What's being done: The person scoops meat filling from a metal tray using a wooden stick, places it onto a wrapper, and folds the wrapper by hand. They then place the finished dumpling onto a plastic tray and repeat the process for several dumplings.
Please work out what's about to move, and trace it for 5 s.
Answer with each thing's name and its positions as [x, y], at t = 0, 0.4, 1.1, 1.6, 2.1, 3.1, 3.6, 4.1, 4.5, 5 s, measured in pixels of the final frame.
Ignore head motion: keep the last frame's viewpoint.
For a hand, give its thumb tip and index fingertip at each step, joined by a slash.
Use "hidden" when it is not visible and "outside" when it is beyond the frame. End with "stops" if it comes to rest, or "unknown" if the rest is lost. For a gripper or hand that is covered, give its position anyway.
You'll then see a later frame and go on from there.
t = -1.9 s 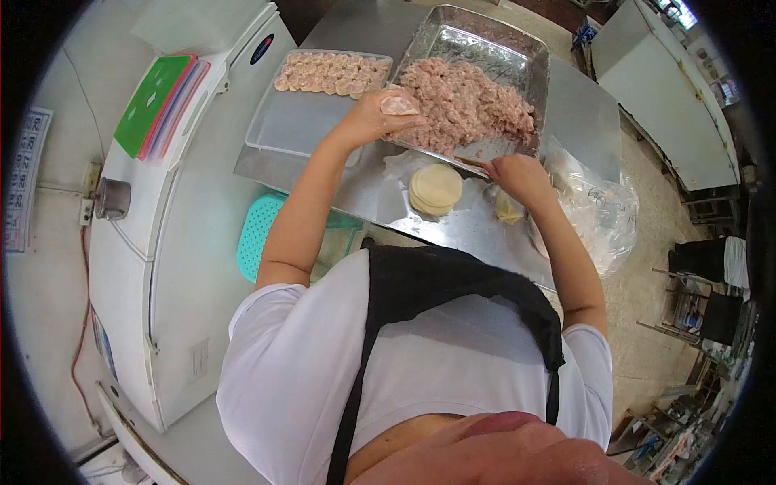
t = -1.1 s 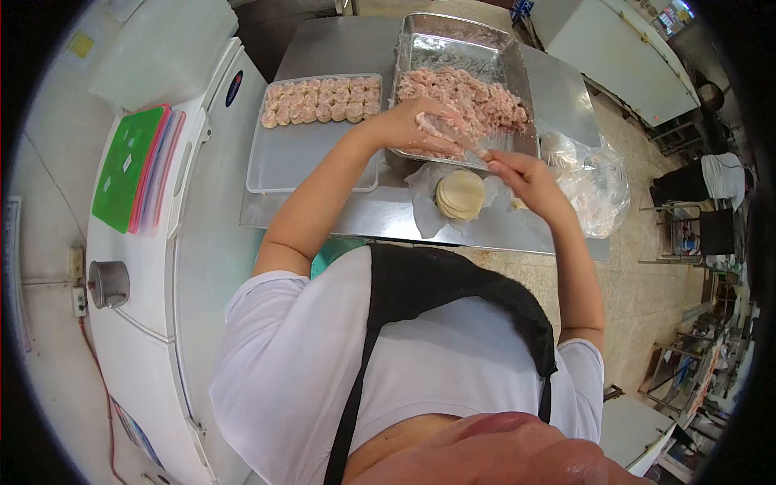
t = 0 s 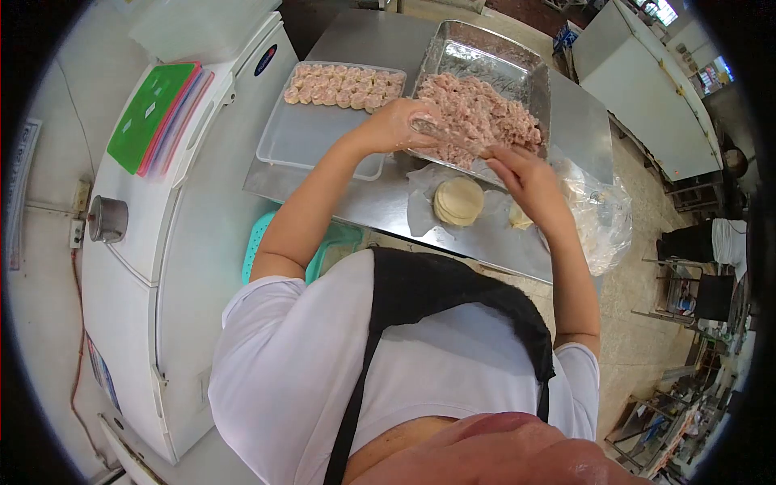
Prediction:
wooden stick: [458, 139] [506, 161] [526, 192] [544, 159] [519, 149] [477, 168] [477, 150] [496, 136] [505, 142] [520, 141]
meat dumpling in a round wrapper: [423, 122] [358, 118] [384, 116] stops
meat dumpling in a round wrapper: [460, 198] [460, 198] [460, 198] [460, 198] [465, 197] [389, 122] [437, 103] [466, 128] [448, 134] [469, 118]
left hand: [433, 139]/[429, 116] [360, 127]/[357, 103] [381, 123]/[379, 103] [399, 113]/[399, 106] [474, 198]/[477, 187] [376, 104]/[383, 96] [410, 71]/[445, 76] [461, 95]/[476, 100] [433, 103]/[457, 104] [456, 87]/[477, 91]
right hand: [501, 157]/[500, 144] [518, 192]/[515, 186] [534, 225]/[527, 220] [556, 161]/[559, 162] [533, 160]/[536, 162] [498, 169]/[501, 177] [495, 172]/[493, 160] [515, 159]/[516, 144] [529, 158]/[527, 152] [542, 156]/[537, 148]

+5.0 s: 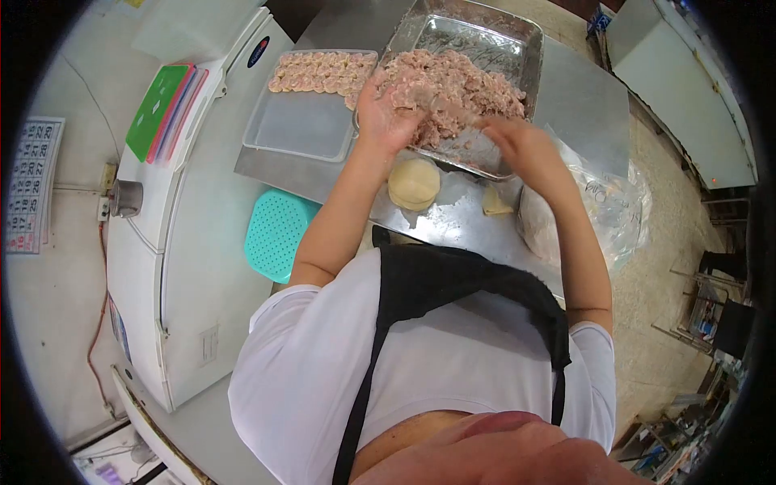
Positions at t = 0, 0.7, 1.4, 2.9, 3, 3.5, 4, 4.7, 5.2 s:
wooden stick: [461, 114] [457, 119] [434, 122] [449, 143] [476, 154] [463, 146] [459, 146] [419, 124] [412, 98]
meat dumpling in a round wrapper: [410, 93] [418, 111] [406, 108] [344, 95] stops
meat dumpling in a round wrapper: [415, 182] [415, 182] [415, 182] [415, 182] [415, 182] [419, 181] [415, 178] [347, 104] [395, 87]
left hand: [375, 63]/[412, 63] [428, 125]/[427, 108] [415, 129]/[423, 103] [346, 101]/[343, 74] [344, 107]/[344, 81] [414, 191]/[417, 177] [404, 157]/[404, 161] [330, 96]/[338, 88] [349, 58]/[396, 59]
right hand: [489, 131]/[488, 122] [487, 130]/[483, 117] [469, 145]/[465, 133] [471, 166]/[481, 169] [499, 158]/[515, 167] [487, 140]/[492, 143] [476, 142]/[481, 140] [439, 132]/[441, 145] [439, 129]/[444, 121]

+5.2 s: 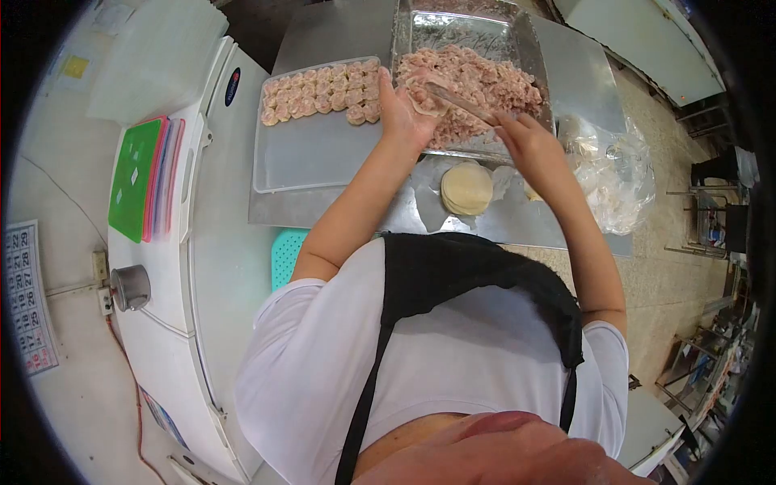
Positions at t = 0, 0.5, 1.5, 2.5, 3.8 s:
wooden stick: [463, 104] [523, 96] [504, 119] [388, 122] [478, 125]
meat dumpling in a round wrapper: [426, 93] [449, 78] [442, 117] [338, 115] [340, 115]
left hand: [377, 70]/[424, 64] [441, 62]/[449, 54] [463, 130]/[448, 110] [356, 130]/[351, 103] [482, 174]/[472, 139]
right hand: [501, 133]/[500, 123] [546, 111]/[535, 104] [532, 124]/[525, 117] [431, 138]/[433, 122] [483, 119]/[489, 119]

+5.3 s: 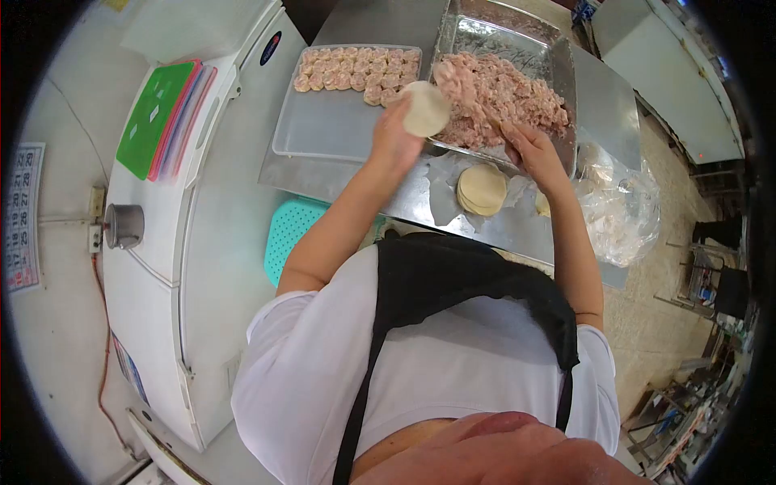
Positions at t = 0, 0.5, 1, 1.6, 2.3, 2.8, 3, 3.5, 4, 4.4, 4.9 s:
wooden stick: [495, 122] [507, 120] [558, 129] [517, 134] [533, 130] [496, 118] [492, 117] [478, 111] [503, 125] [515, 132] [539, 130]
meat dumpling in a round wrapper: [423, 109] [475, 91] [507, 102] [465, 123] [480, 120] [368, 95] [352, 103] [421, 95] [474, 110] [463, 115] [489, 126]
left hand: [404, 89]/[421, 83] [437, 57]/[480, 63] [536, 116]/[519, 67] [502, 127]/[493, 106] [505, 140]/[500, 122] [398, 106]/[386, 99] [376, 111]/[363, 100] [433, 110]/[435, 87] [496, 132]/[499, 106] [482, 129]/[469, 111] [504, 139]/[501, 115]
right hand: [504, 125]/[492, 133] [537, 144]/[535, 136] [584, 141]/[571, 142] [551, 155]/[546, 136] [570, 155]/[569, 145] [497, 114]/[511, 120] [477, 117]/[481, 120] [509, 127]/[504, 129] [535, 143]/[529, 134] [539, 139]/[538, 132] [570, 150]/[565, 138]

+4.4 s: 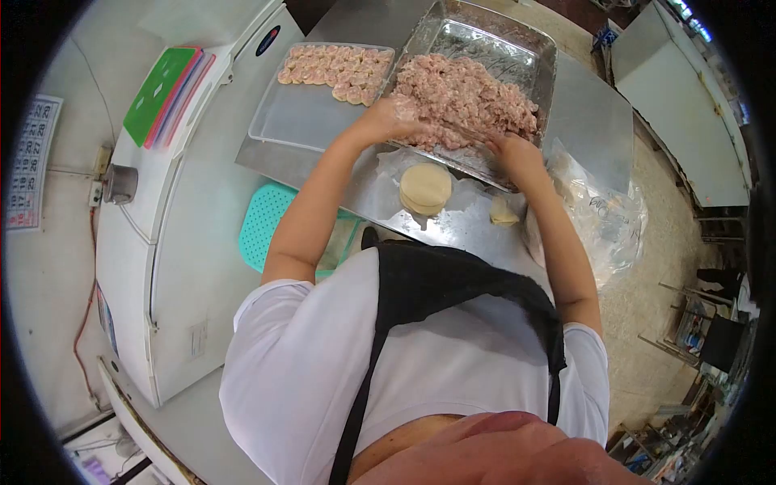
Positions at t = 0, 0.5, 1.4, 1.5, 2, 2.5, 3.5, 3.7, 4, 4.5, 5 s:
wooden stick: [466, 132] [467, 124] [467, 149] [476, 152] [439, 123] [433, 145] [426, 108] [417, 100] [412, 99] [458, 125] [470, 134]
meat dumpling in a round wrapper: [406, 112] [413, 119] [308, 98] [312, 96] [328, 90] stops
meat dumpling in a round wrapper: [427, 186] [427, 186] [427, 186] [427, 186] [427, 186] [433, 185] [391, 89] [395, 83] [394, 74] [421, 106] [403, 121]
left hand: [422, 126]/[416, 108] [428, 133]/[430, 109] [309, 106]/[308, 83] [316, 101]/[312, 76] [332, 105]/[329, 75] [433, 199]/[439, 184] [355, 58]/[400, 56] [347, 47]/[401, 53] [370, 39]/[393, 52] [433, 126]/[451, 95] [412, 130]/[411, 113]
right hand: [491, 141]/[493, 134] [501, 146]/[500, 134] [466, 178]/[463, 172] [473, 187]/[469, 181] [462, 131]/[478, 142] [446, 150]/[456, 150] [454, 124]/[460, 117] [438, 123]/[445, 114] [438, 117]/[448, 112] [484, 150]/[483, 137] [498, 146]/[493, 140]

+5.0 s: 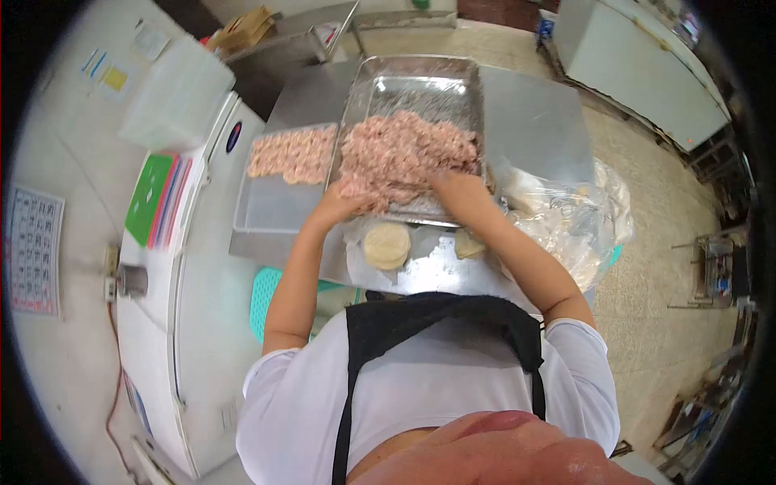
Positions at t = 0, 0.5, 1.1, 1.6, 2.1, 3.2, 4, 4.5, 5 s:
wooden stick: [410, 186] [401, 191] [378, 196] [328, 170] [384, 188] [404, 211] [385, 206] [364, 185] [355, 170]
meat dumpling in a round wrapper: [354, 190] [367, 190] [345, 186] [282, 182] stops
meat dumpling in a round wrapper: [387, 244] [387, 244] [387, 244] [387, 244] [387, 244] [390, 243] [321, 199] [353, 171] [348, 155]
left hand: [363, 196]/[358, 180] [379, 198]/[377, 180] [352, 191]/[348, 161] [288, 200]/[285, 174] [280, 183]/[267, 163] [381, 246]/[382, 239] [300, 191]/[307, 181] [311, 146]/[352, 138] [312, 136]/[339, 130]
right hand: [438, 188]/[433, 183] [434, 201]/[429, 195] [404, 204]/[408, 194] [351, 190]/[360, 179] [396, 214]/[399, 210] [420, 198]/[431, 195] [396, 200]/[409, 210] [385, 197]/[392, 187] [387, 180]/[392, 175]

